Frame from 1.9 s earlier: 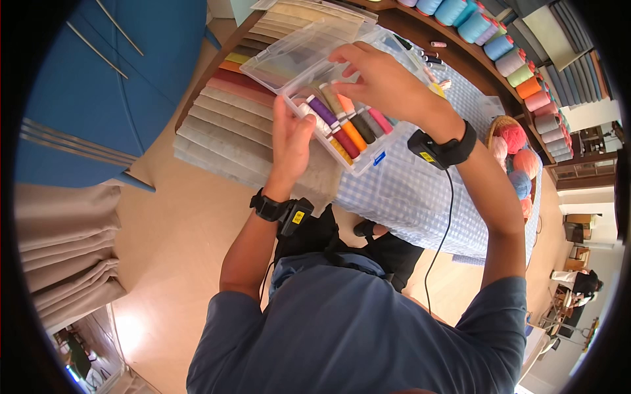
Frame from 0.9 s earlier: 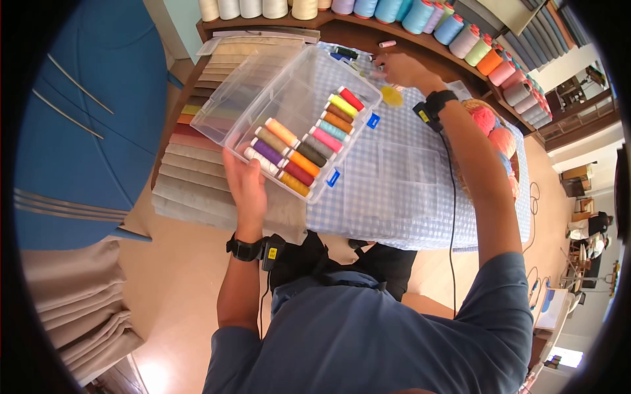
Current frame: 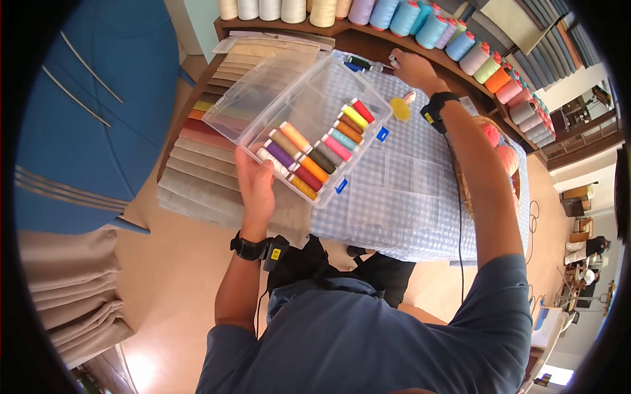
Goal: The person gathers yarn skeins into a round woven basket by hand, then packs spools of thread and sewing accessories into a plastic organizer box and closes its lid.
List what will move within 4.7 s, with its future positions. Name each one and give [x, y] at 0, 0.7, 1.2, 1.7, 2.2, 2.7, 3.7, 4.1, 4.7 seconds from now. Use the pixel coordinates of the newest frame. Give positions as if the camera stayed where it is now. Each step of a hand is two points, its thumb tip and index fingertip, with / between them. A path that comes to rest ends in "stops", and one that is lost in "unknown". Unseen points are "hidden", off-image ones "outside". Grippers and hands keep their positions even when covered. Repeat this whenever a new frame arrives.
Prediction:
bunch of brown, navy and pale pink thread spools: [394, 62] [302, 111] [295, 128] [298, 130] [298, 130] [305, 125] [301, 125] stops
bunch of blue, green and black thread spools: [357, 65] [357, 65] [357, 65] [357, 65] [357, 65] [357, 65] [343, 56] [333, 91] [333, 93]
right hand: [396, 71]/[393, 58] [317, 120]/[315, 99] [315, 130]/[314, 108] [308, 118]/[315, 93] [319, 117]/[306, 102] [352, 55]/[349, 42] [340, 68]/[333, 53] [337, 97]/[333, 75] [348, 91]/[340, 83]

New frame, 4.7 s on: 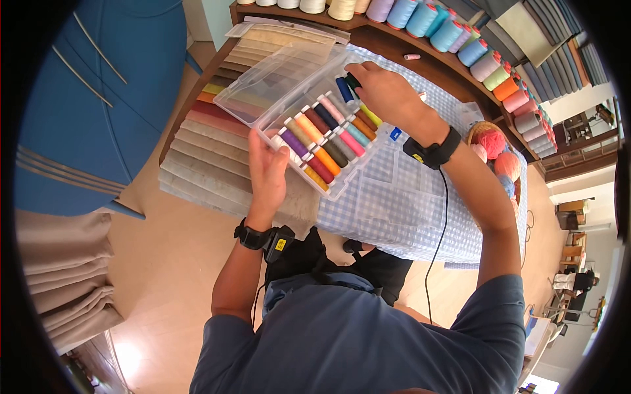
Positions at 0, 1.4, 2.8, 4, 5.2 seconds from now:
pink thread spool: [412, 57] hidden [345, 99] [344, 101] hidden
gray thread spool: hidden [399, 60] [340, 107] [342, 109] hidden
right hand: [366, 85]/[358, 76] [405, 60]/[398, 53] [367, 97]/[372, 91] [376, 113]/[371, 105] [423, 100]/[419, 91]

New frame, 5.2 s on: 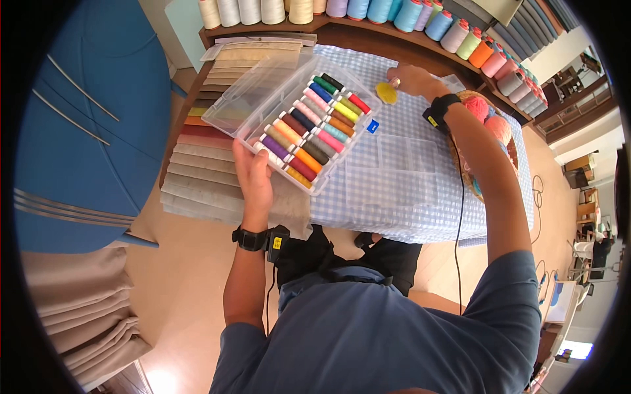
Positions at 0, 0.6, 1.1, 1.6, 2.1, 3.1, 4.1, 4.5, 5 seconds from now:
clear plastic organizer box with blue latches: hidden [306, 116] [302, 122] [306, 127] [308, 126] [321, 150] [326, 149] [329, 145] [323, 149]
bunch of brown, navy and pale pink thread spools: hidden [303, 120] [307, 123] [310, 123] [311, 123] [323, 144] stops
bunch of blue, green and black thread spools: hidden [329, 84] [334, 88] [338, 92] [340, 93] hidden hidden hidden hidden
pink thread spool: hidden [318, 98] [323, 101] [327, 104] [329, 106] hidden hidden hidden hidden
metal thread snips: hidden [367, 77] [279, 103] [262, 130] [263, 130] [282, 134] [283, 134] hidden hidden
clear plastic divider tray: [391, 171] [391, 171] [391, 171] [391, 171] [401, 222] [328, 160] [330, 158] [332, 156] [328, 160]
round yellow needle case: [386, 93] [386, 93] [386, 93] [386, 93] [386, 93] [386, 93] [363, 123] stops
pink measuring tape: [395, 83] [395, 83] [395, 83] [395, 83] [395, 83] [395, 83] [395, 83] [380, 84] [326, 138]
right hand: [397, 83]/[392, 75] [363, 93]/[362, 90] [305, 102]/[300, 94] [400, 205]/[381, 162] [445, 253]/[419, 232] [361, 172]/[348, 143] [380, 84]/[376, 65] [381, 84]/[391, 82] [338, 137]/[338, 129]

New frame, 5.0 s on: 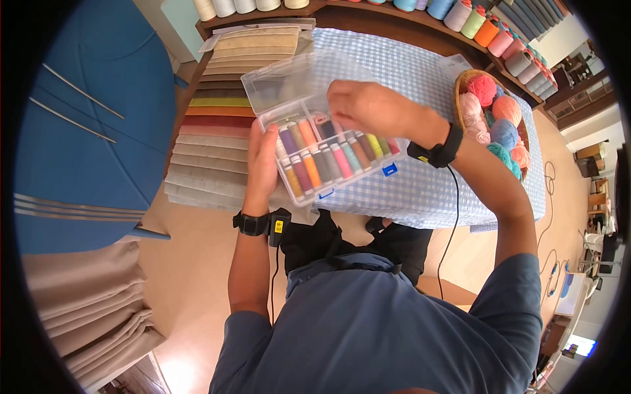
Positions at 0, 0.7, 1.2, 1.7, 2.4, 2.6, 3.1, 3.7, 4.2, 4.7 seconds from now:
clear plastic organizer box with blue latches: [325, 132] [325, 126] [326, 126] [325, 130] [326, 127] [329, 128] [335, 130] [344, 134] [354, 144] [403, 145]
clear plastic divider tray: [331, 144] [329, 134] [328, 136] [331, 141] [330, 140] [332, 140] [336, 141] [340, 142] [352, 144] [403, 141]
round yellow needle case: [368, 100] [364, 95] [365, 96] [371, 105] [375, 108] [376, 109] [377, 112] [379, 115] [384, 116] [436, 121]
pink measuring tape: [325, 120] [331, 99] [333, 102] [343, 114] [352, 122] [372, 147] [357, 156] [362, 140] [373, 143] [463, 168]
small clear plastic case: [455, 67] [450, 65] [421, 28] [347, 165] [349, 165] [354, 168] [357, 172] [361, 177] hidden hidden
right hand: [338, 119]/[338, 111] [473, 71]/[452, 54] [433, 48]/[416, 20] [364, 178]/[347, 144] [375, 163]/[365, 145] [357, 125]/[351, 103] [347, 124]/[341, 102] [391, 107]/[382, 87] [437, 127]/[434, 104] [416, 167]/[414, 150]

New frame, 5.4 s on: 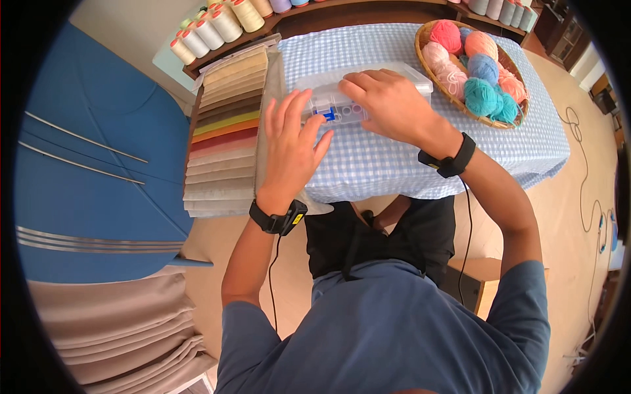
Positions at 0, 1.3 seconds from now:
clear plastic organizer box with blue latches: [357, 97] [343, 98]
left hand: [328, 134]/[321, 123] [317, 124]/[315, 88]
right hand: [365, 107]/[354, 91] [389, 116]/[390, 105]

